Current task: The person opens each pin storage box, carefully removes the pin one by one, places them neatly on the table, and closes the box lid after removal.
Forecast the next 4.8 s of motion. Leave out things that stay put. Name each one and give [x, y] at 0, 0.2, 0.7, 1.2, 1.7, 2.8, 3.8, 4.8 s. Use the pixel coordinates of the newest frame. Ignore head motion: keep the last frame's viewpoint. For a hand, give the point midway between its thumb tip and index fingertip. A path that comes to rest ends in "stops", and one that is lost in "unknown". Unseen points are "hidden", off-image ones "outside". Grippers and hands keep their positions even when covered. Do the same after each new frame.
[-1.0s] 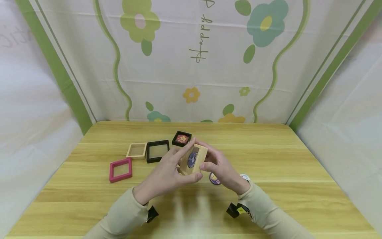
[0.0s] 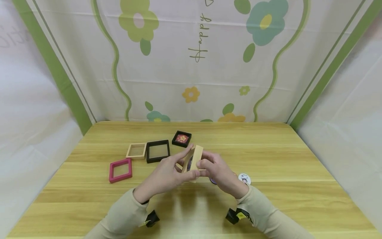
beige pin storage box: [193, 162] [193, 162] [193, 163] [194, 164] [194, 167] [199, 155] stops
round blue pin: [190, 163] [190, 163] [190, 164] [189, 166] [191, 169] [196, 154] [198, 153] [200, 154]
left hand: [197, 159] [197, 159] [196, 159] [196, 161] [194, 163] [190, 149] [190, 151] [194, 154]
right hand: [193, 160] [193, 160] [193, 160] [194, 160] [193, 160] [202, 153] [203, 152] [206, 153]

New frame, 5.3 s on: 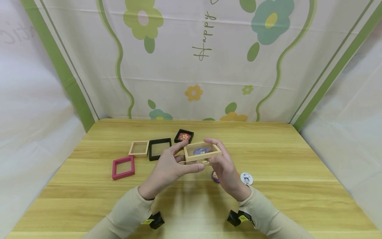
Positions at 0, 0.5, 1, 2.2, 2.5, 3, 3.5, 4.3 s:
beige pin storage box: [202, 153] [200, 150] [202, 150] [211, 153] [209, 155] [203, 161] stops
round blue pin: [202, 152] [200, 149] [202, 148] [211, 152] [208, 155] [203, 161] stops
left hand: [195, 152] [192, 148] [194, 149] [198, 153] [198, 154] [199, 158] [202, 163] [205, 164]
right hand: [207, 150] [204, 149] [204, 146] [216, 142] [213, 143] [206, 148] stops

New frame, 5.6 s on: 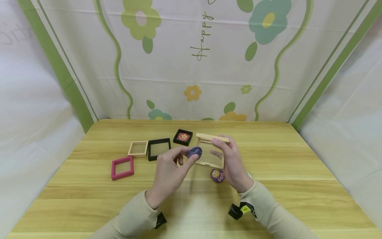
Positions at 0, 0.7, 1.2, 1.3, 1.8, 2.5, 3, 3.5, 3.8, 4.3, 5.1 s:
beige pin storage box: [211, 151] [224, 140] [227, 137] [227, 137] [227, 137] [225, 138] stops
round blue pin: [195, 153] [197, 156] [197, 165] [197, 167] [202, 171] [203, 175] stops
left hand: [196, 156] [198, 159] [199, 166] [200, 168] [205, 173] [207, 177] [205, 175] [204, 175] [204, 176] [204, 177] [199, 167]
right hand: [215, 139] [231, 128] [234, 124] [234, 124] [234, 125] [232, 126] stops

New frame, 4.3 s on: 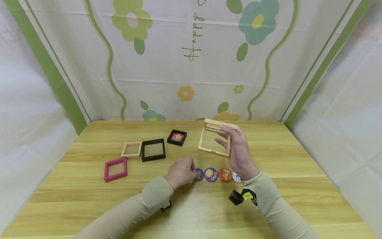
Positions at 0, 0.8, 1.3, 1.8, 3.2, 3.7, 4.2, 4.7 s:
left hand: [197, 176] [192, 166] [190, 166] [191, 166] [192, 168] stops
right hand: [223, 126] [221, 127] [221, 127] [225, 124] [213, 124] [218, 124] [217, 128] [217, 128]

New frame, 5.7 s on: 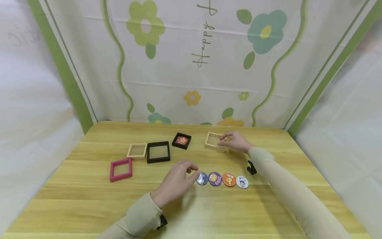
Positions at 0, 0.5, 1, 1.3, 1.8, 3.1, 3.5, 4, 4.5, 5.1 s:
left hand: [200, 174] [199, 174] [200, 175] [201, 176] [201, 176] [202, 178] [202, 178] [202, 178] [199, 174] [181, 141]
right hand: [220, 143] [220, 150] [221, 149] [221, 148] [221, 148] [226, 146] [226, 144] [226, 148] [219, 144] [219, 144]

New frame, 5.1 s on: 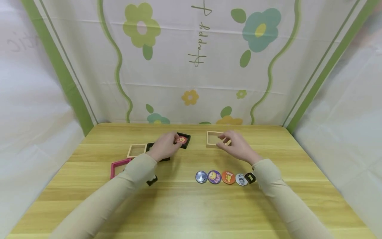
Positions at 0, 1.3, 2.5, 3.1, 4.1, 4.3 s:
small black box with red pin: [182, 140] [184, 140] [194, 135] [195, 141] [205, 152] [204, 154]
left hand: [180, 141] [184, 138] [194, 139] [195, 141] [207, 149] [207, 151]
right hand: [218, 142] [216, 148] [215, 148] [211, 149] [208, 146] [207, 148]

